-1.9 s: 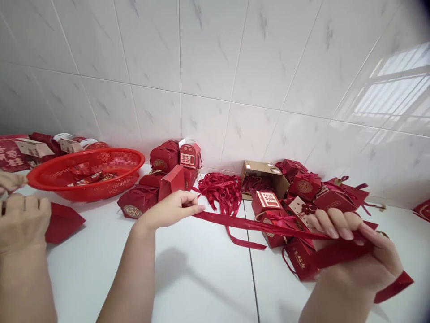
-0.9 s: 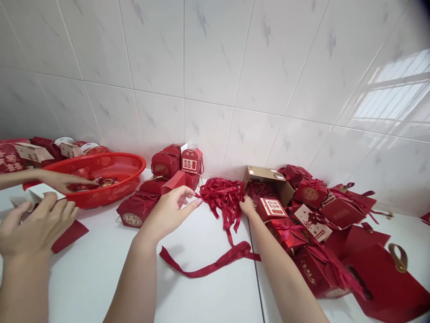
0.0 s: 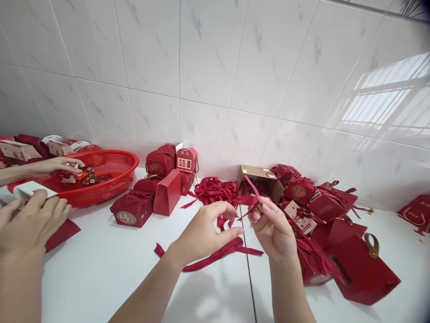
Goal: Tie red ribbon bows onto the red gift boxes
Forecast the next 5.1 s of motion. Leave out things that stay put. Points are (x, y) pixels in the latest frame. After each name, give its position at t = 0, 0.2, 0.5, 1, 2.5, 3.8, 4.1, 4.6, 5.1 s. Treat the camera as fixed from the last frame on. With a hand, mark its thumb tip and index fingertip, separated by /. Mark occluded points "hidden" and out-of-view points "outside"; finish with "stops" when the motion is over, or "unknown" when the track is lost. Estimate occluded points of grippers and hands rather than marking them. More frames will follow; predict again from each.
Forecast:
second red satin ribbon: (232, 205) (230, 206) (235, 287) stops
red leather handle strap: (253, 188) (256, 187) (257, 191) (231, 221) (247, 286) (235, 245) (237, 235) (241, 228) (227, 248)
red tapered gift box: (167, 192) (167, 192) (167, 192) (167, 192) (167, 192) (167, 192) (167, 192) (180, 191) (243, 236)
left hand: (242, 228)/(238, 220) (241, 220)/(238, 213) (233, 212)/(233, 215) (230, 221)/(233, 225) (238, 232)/(246, 232) (231, 227)/(236, 232) (217, 204)/(218, 197) (177, 182)/(163, 172) (230, 222)/(231, 206)
right hand: (264, 207)/(260, 198) (267, 208)/(263, 200) (264, 209)/(258, 202) (234, 226)/(231, 225) (249, 243)/(249, 238) (243, 234)/(243, 228) (241, 228)/(244, 224) (249, 225)/(253, 224) (246, 231)/(249, 233)

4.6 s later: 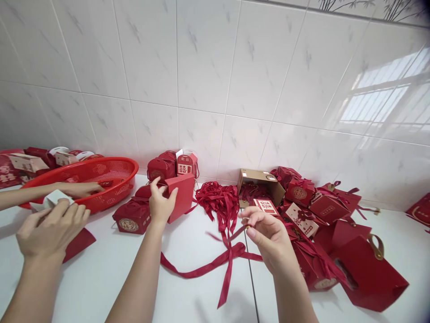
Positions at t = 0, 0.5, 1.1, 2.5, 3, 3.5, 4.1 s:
red leather handle strap: (238, 231) (224, 252) (224, 249) (212, 223) (227, 242) (230, 240) (237, 248)
red tapered gift box: (179, 196) (236, 238) (235, 242) (240, 241) (245, 244) (245, 243) (243, 237)
left hand: (177, 189)/(163, 179) (225, 225)/(226, 209) (225, 219)/(226, 220) (205, 215)/(202, 202) (226, 234)/(240, 238) (232, 234)/(244, 228) (233, 247)/(247, 237)
right hand: (245, 229)/(249, 227) (242, 235)/(245, 236) (242, 231)/(243, 232) (244, 237)/(251, 234) (243, 246)/(251, 242) (244, 245)/(251, 241) (250, 243)/(260, 242)

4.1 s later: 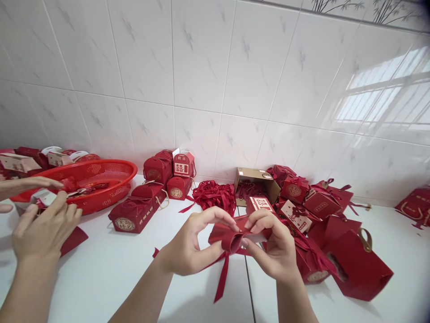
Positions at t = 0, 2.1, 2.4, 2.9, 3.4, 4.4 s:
red leather handle strap: (232, 242) (315, 143) (344, 187) stops
red tapered gift box: (236, 231) (305, 158) (332, 197) stops
red tapered gift box: hidden (159, 192) (159, 192) (163, 199) (196, 204) (191, 209)
left hand: (228, 242)/(240, 231) (195, 193)/(180, 171) (172, 185)/(167, 175) (167, 192)/(151, 182) (194, 193)/(182, 172) (195, 188)/(190, 193)
right hand: (244, 238)/(254, 236) (314, 156)/(315, 154) (299, 165)/(301, 159) (205, 294)/(197, 282) (224, 212)/(233, 191) (230, 201)/(235, 198)

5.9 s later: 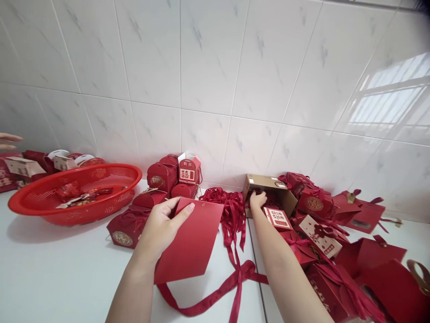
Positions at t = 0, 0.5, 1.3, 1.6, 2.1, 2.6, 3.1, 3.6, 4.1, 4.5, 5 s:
red tapered gift box: (190, 240) (182, 238) outside outside outside outside hidden outside (288, 308) outside outside
gold leather handle strap: hidden hidden (305, 276) (308, 271) (340, 311) outside (383, 269) (307, 300) (310, 262) (275, 259) (279, 261)
left hand: (199, 204)/(195, 210) (197, 205)/(194, 209) (239, 304)/(248, 304) outside outside outside (233, 261)/(244, 260) (244, 257)/(256, 254) (257, 289)/(275, 276) (239, 250)/(246, 237) (256, 279)/(265, 279)
right hand: (255, 190)/(259, 190) (254, 187)/(255, 189) (267, 261)/(272, 256) (274, 279)/(277, 270) (283, 289)/(293, 292) (300, 306)/(306, 312) (322, 274)/(324, 266) (265, 263)/(266, 268) (280, 272)/(295, 251) (268, 301)/(277, 278) (270, 298)/(276, 281)

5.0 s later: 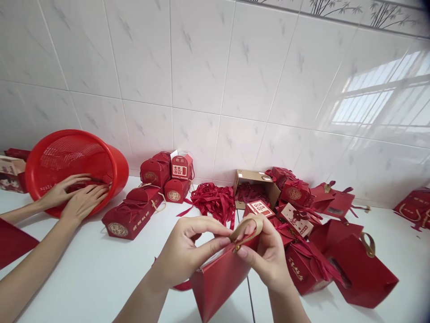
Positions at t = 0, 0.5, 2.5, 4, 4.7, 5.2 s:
long red satin ribbon: (183, 286) (183, 286) (183, 286) (234, 227) (308, 252) (333, 247)
second red satin ribbon: (227, 285) (227, 285) (227, 285) (217, 272) stops
red tapered gift box: (222, 276) (228, 246) (313, 173) (320, 192) stops
gold leather handle strap: (249, 226) (272, 257) (320, 158) (330, 181) stops
red hexagonal gift box with gold emblem: (127, 221) (127, 221) (127, 221) (127, 221) (127, 221) (148, 227)
left hand: (231, 240)/(238, 239) (243, 282)/(246, 253) (210, 209)/(202, 188) (231, 224)/(219, 241) (183, 201)/(175, 210) (157, 219)/(157, 209)
right hand: (239, 249)/(246, 239) (250, 253)/(262, 248) (316, 160)/(313, 159) (238, 229)/(247, 243) (401, 266)/(361, 268) (375, 231)/(373, 226)

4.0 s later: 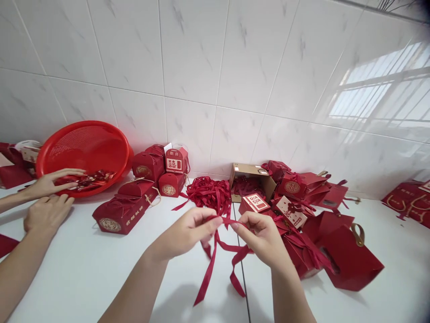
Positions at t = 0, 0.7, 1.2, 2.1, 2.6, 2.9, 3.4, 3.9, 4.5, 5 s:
long red satin ribbon: (228, 223) (302, 248) (326, 242) (252, 223) (234, 238) (235, 239) (235, 246) stops
red hexagonal gift box with gold emblem: (120, 215) (120, 215) (141, 222) (210, 233) (211, 234) (211, 234) (211, 234) (211, 234) (212, 234) (213, 239)
left hand: (226, 219)/(212, 237) (176, 196)/(168, 205) (151, 214)/(150, 204) (227, 243)/(227, 227) (215, 209)/(204, 206) (215, 211)/(210, 202) (216, 228)/(215, 202) (211, 206)/(214, 198) (212, 222)/(220, 216) (213, 227)/(220, 225)
right hand: (232, 224)/(242, 238) (394, 260)/(353, 259) (368, 224)/(366, 219) (253, 226)/(246, 222) (240, 247)/(230, 247) (240, 247)/(230, 246) (242, 261)/(239, 252) (226, 219)/(227, 226) (228, 219)/(225, 226) (229, 223)/(227, 230)

